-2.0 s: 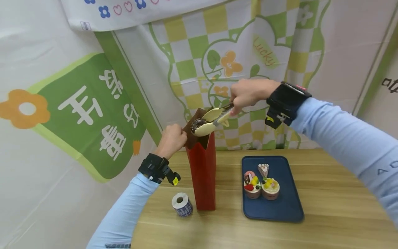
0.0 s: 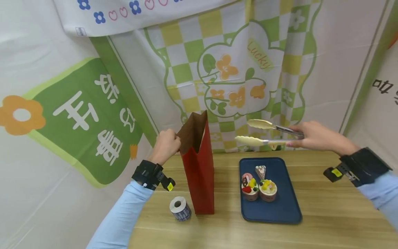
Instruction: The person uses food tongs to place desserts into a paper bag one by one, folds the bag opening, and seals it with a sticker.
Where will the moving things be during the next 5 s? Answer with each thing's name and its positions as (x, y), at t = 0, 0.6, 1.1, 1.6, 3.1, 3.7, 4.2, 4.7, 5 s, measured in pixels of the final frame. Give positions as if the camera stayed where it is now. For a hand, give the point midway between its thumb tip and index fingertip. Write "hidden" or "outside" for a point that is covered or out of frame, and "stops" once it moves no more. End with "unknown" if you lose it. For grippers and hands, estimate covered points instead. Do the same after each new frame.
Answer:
metal tongs with cream tips: (277, 136) (284, 171) (276, 171) (278, 164) (208, 119) (204, 132) (210, 118) (256, 118) (274, 137)
triangular cake slice: (261, 172) (261, 172) (260, 169) (259, 161) (205, 136) (204, 143) hidden hidden hidden
left hand: (171, 142) (172, 142) (173, 142) (173, 142) (180, 140) stops
right hand: (277, 137) (286, 175) (278, 175) (282, 169) (208, 111) (200, 124) (214, 113) (260, 118) (276, 138)

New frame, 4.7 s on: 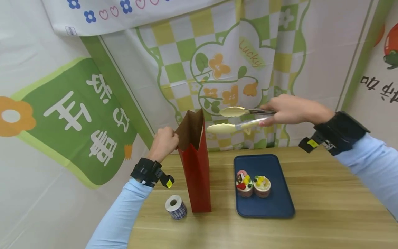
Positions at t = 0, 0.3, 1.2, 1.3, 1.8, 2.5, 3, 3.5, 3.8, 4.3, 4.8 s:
metal tongs with cream tips: (247, 118) (265, 136) (255, 161) (256, 161) (257, 162) (261, 161) (267, 151) (270, 128) (253, 110) (212, 105) (198, 112)
small pink dessert: (242, 175) (242, 175) (242, 175) (242, 175) (242, 175) (242, 170) (243, 155) (237, 129) (219, 113) (187, 120) (186, 132)
right hand: (251, 118) (266, 137) (256, 161) (256, 161) (258, 162) (261, 161) (275, 154) (276, 131) (262, 116) (221, 104) (205, 105)

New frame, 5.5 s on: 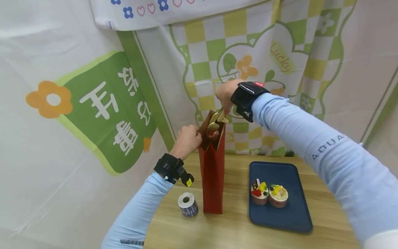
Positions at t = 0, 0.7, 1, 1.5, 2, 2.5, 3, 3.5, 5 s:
metal tongs with cream tips: (218, 117) (234, 107) (271, 115) (312, 176) (307, 201) (307, 199) (309, 151) (253, 107) (221, 138)
cupcake with yellow fruit topping: (279, 196) (279, 196) (279, 196) (279, 196) (279, 196) (284, 188) (281, 140) (224, 104) hidden
right hand: (220, 109) (247, 109) (280, 118) (320, 179) (311, 205) (314, 201) (318, 154) (264, 107) (215, 129)

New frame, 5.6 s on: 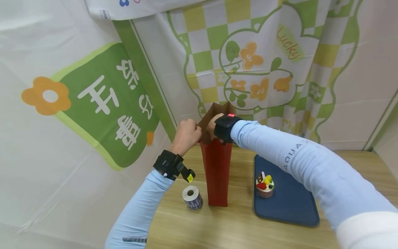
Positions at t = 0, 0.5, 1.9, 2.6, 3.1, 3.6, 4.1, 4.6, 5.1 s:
metal tongs with cream tips: (221, 133) (220, 132) (299, 199) (292, 195) (306, 147) (262, 115) (233, 120) (219, 133) (219, 133)
cupcake with strawberry and chocolate topping: (265, 187) (265, 187) (265, 187) (270, 183) (279, 134) (235, 107) (216, 129) hidden hidden
right hand: (211, 138) (219, 126) (304, 204) (297, 199) (318, 153) (275, 116) (239, 106) (217, 121) (216, 136)

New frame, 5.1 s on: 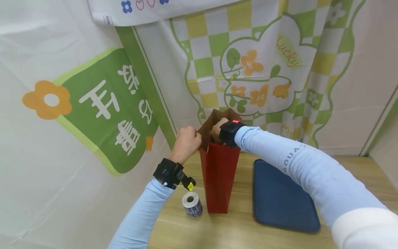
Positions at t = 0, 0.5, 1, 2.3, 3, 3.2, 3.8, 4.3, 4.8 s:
red paper bag: (219, 166) (219, 166) (219, 163) (213, 163) (214, 162) (214, 162) (227, 168) (229, 168) (249, 181)
metal tongs with cream tips: (224, 137) (225, 137) (283, 103) (298, 195) (306, 195) stops
left hand: (191, 139) (189, 139) (191, 137) (187, 150) (208, 153) (204, 154) (203, 155) (201, 152) (206, 159)
right hand: (218, 141) (223, 126) (287, 112) (274, 184) (216, 145) (219, 145) (237, 125) (242, 130) (273, 153)

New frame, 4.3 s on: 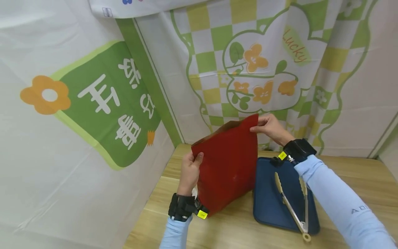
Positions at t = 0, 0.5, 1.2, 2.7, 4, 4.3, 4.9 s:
red paper bag: (228, 168) (246, 182) (279, 228) (296, 241) (307, 235) (308, 237) outside
left hand: (200, 150) (204, 158) (234, 190) (255, 203) (260, 199) (248, 197) (189, 196)
right hand: (243, 129) (273, 154) (307, 211) (322, 219) (329, 216) (324, 225) (269, 235)

